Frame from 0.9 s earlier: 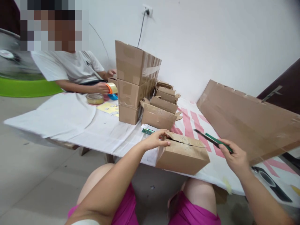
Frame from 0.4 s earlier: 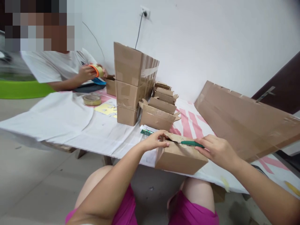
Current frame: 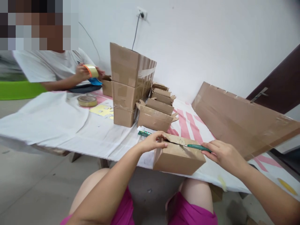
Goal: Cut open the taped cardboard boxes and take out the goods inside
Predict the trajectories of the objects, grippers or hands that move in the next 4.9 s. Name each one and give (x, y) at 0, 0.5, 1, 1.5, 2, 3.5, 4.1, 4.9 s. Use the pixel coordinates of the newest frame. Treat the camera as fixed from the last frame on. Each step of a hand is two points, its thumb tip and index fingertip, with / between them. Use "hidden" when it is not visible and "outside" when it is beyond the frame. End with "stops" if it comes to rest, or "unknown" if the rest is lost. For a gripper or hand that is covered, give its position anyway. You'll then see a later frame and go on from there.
green utility knife: (199, 148) (202, 150) (221, 141) (205, 170) stops
left hand: (170, 145)/(167, 142) (168, 146)/(167, 140) (169, 143)/(168, 137) (172, 148)/(166, 146) (173, 150)/(167, 146) (173, 150)/(167, 147) (171, 154)/(172, 143) (171, 155)/(173, 149)
right hand: (203, 152)/(202, 147) (206, 154)/(206, 151) (225, 147)/(221, 141) (211, 151)/(208, 145) (189, 147)/(186, 148) (225, 159)/(224, 160) (224, 186)/(221, 185) (191, 147)/(188, 146)

